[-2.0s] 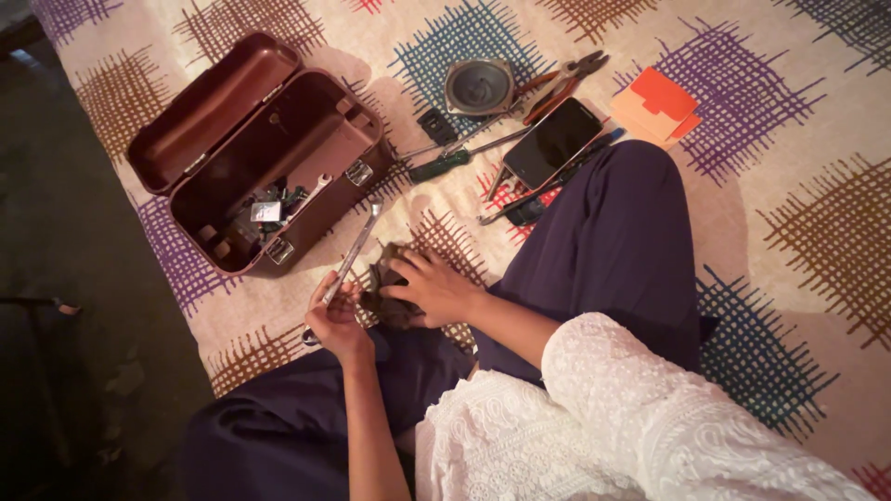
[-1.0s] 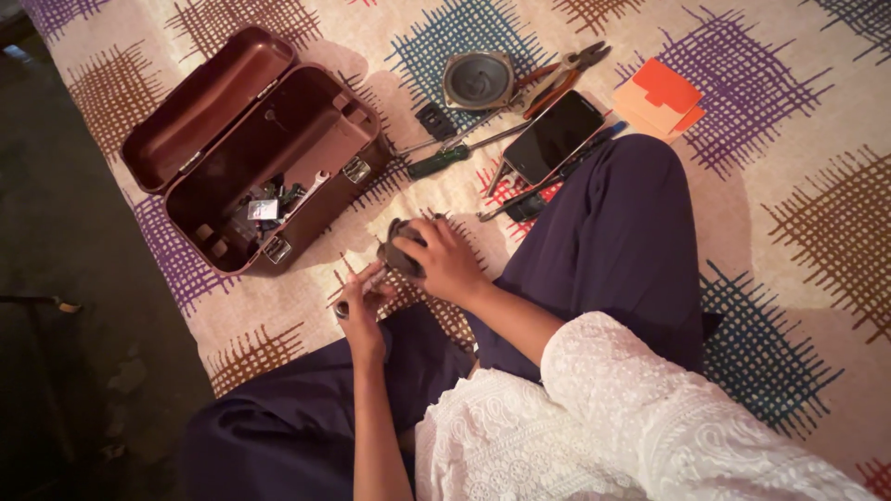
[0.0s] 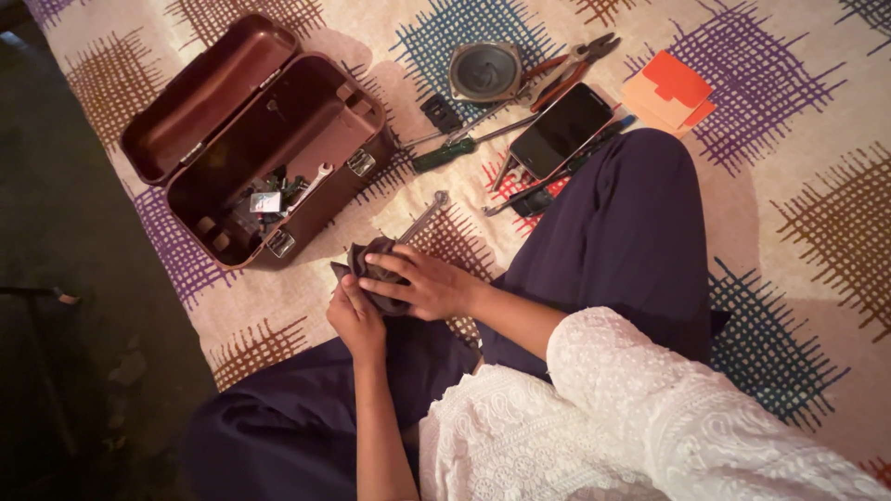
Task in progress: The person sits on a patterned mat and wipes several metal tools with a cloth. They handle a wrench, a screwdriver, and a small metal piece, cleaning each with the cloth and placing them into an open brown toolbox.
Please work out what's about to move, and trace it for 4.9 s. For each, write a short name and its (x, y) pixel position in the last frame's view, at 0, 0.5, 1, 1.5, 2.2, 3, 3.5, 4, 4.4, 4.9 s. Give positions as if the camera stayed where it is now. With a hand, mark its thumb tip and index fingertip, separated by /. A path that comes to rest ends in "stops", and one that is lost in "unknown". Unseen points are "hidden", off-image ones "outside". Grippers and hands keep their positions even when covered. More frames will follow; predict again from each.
long silver ring wrench: (406, 237) (391, 254) (392, 259) (401, 254) (397, 283) (347, 277) (360, 283) (316, 274) (331, 270) (401, 254)
brown cloth: (376, 273) (406, 241) (413, 248) (403, 261) (415, 277) (406, 284) (406, 278) (407, 278) (406, 278) (448, 220)
left hand: (347, 274)/(364, 279) (369, 272)/(373, 282) (374, 271)/(366, 274) (387, 277)/(364, 266) (414, 276)/(400, 264) (381, 272)/(374, 263) (376, 274)/(375, 263) (371, 270)/(367, 265) (374, 270)/(366, 255) (381, 271)/(378, 271)
right hand: (398, 307)/(362, 285) (416, 272)/(398, 230) (420, 269)/(406, 235) (410, 275)/(400, 250) (410, 276)/(403, 253) (412, 284)/(398, 259) (414, 283)/(397, 254) (419, 279)/(402, 258) (412, 279)/(401, 263) (450, 195)/(444, 195)

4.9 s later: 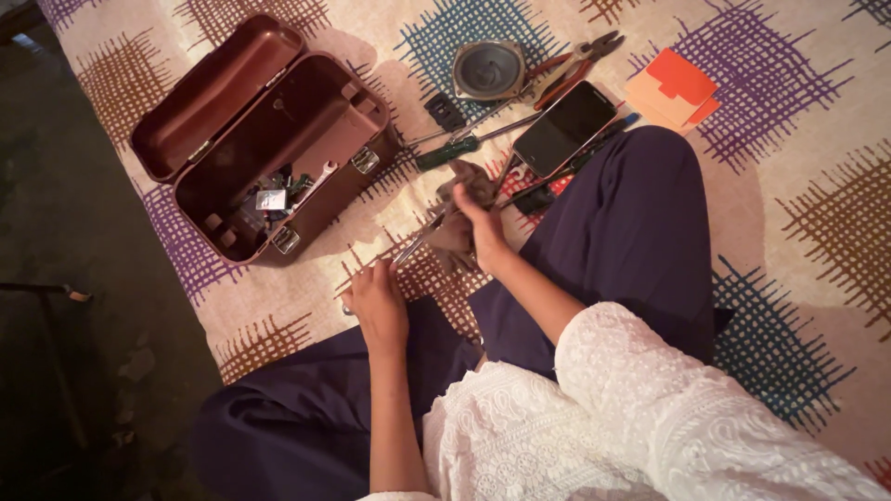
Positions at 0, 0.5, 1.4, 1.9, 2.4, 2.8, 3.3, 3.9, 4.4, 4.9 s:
long silver ring wrench: (411, 249) (409, 256) (417, 241) (445, 213) (418, 235) (388, 269) (376, 272) (348, 267) (310, 235) (269, 189)
brown cloth: (458, 216) (456, 225) (462, 219) (444, 252) (431, 255) (418, 263) (418, 264) (418, 266) (416, 253) (419, 248)
left hand: (391, 265)/(388, 266) (393, 276)/(391, 259) (388, 268)/(393, 268) (411, 277)/(413, 266) (375, 272)/(375, 252) (407, 265)/(400, 252) (390, 261)/(393, 254) (388, 263)/(386, 256) (353, 242)/(353, 229) (274, 203)/(261, 201)
right hand: (460, 191)/(455, 191) (463, 191)/(461, 192) (469, 185)/(450, 199) (429, 234)/(428, 228) (437, 260)/(430, 225) (427, 258)/(417, 239) (422, 264)/(416, 242) (424, 271)/(420, 242) (419, 271)/(426, 246) (422, 260)/(429, 237)

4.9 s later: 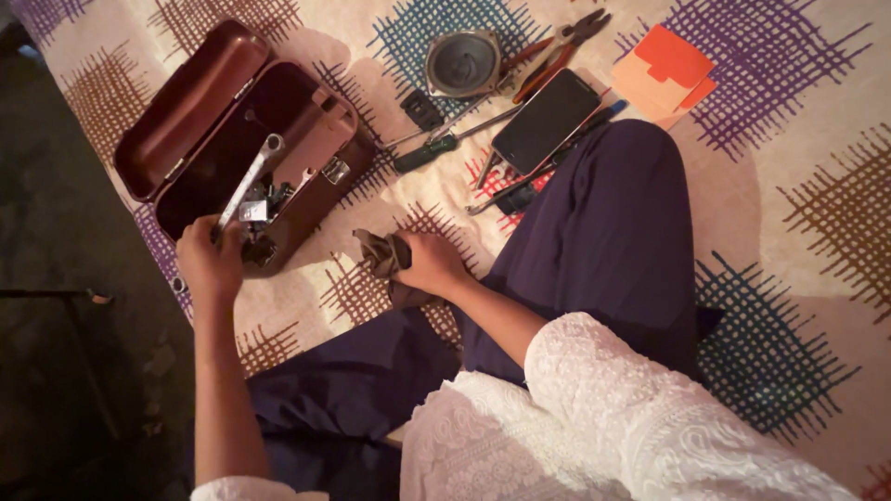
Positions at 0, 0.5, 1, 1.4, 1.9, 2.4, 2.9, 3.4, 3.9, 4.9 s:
long silver ring wrench: (230, 209) (279, 201) hidden hidden hidden hidden hidden hidden hidden hidden
brown cloth: (386, 259) (387, 258) (383, 258) (384, 257) (385, 255) (419, 230) (426, 218) (436, 212) (443, 200) (408, 239)
thin silver metal tool: (461, 113) (461, 113) (461, 113) (461, 113) (461, 113) (461, 113) (461, 113) (454, 126) (452, 123) (390, 260)
left hand: (235, 224)/(223, 221) (267, 217)/(262, 211) (266, 220)/(273, 235) (280, 211)/(268, 219) (271, 202)/(268, 215) (385, 178)/(392, 148) (409, 166)/(412, 151) (428, 153)/(422, 143) (421, 142)/(416, 134) (369, 289)/(368, 286)
right hand: (389, 271)/(396, 247) (387, 269)/(397, 245) (390, 272)/(393, 241) (392, 274)/(397, 245) (393, 270)/(397, 240) (413, 217)/(459, 163) (424, 215)/(466, 163) (425, 210)/(467, 168) (423, 213)/(470, 165) (411, 255)/(402, 215)

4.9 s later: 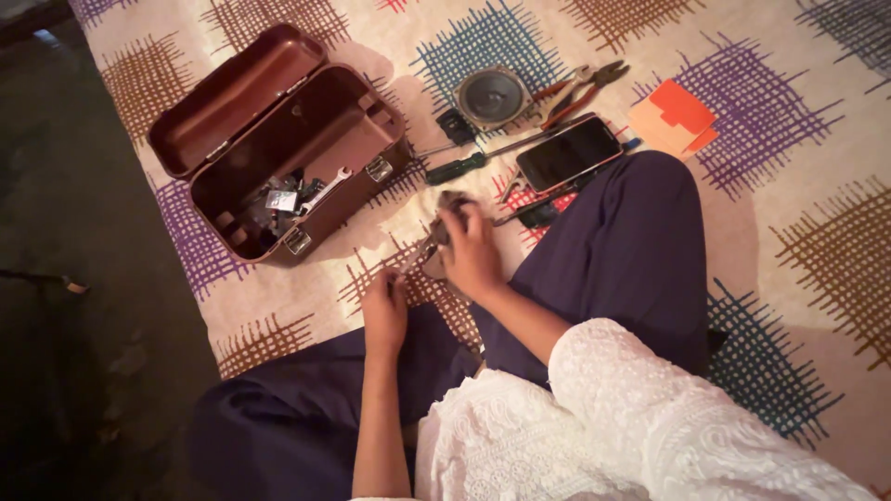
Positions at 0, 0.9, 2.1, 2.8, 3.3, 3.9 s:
brown cloth: (444, 234) (410, 268) (413, 259) (424, 254) (415, 264) (424, 256)
thin silver metal tool: (418, 256) (431, 232) hidden (408, 270) (405, 273) (400, 262)
left hand: (399, 278)/(398, 277) (402, 286)/(399, 278) (410, 276)/(402, 273) (402, 271)/(409, 274) (390, 275)/(405, 294) (385, 273)/(377, 268)
right hand: (444, 251)/(442, 210) (416, 301)/(395, 266) (418, 286)/(405, 254) (430, 264)/(424, 231) (427, 278)/(415, 242) (429, 268)/(430, 233)

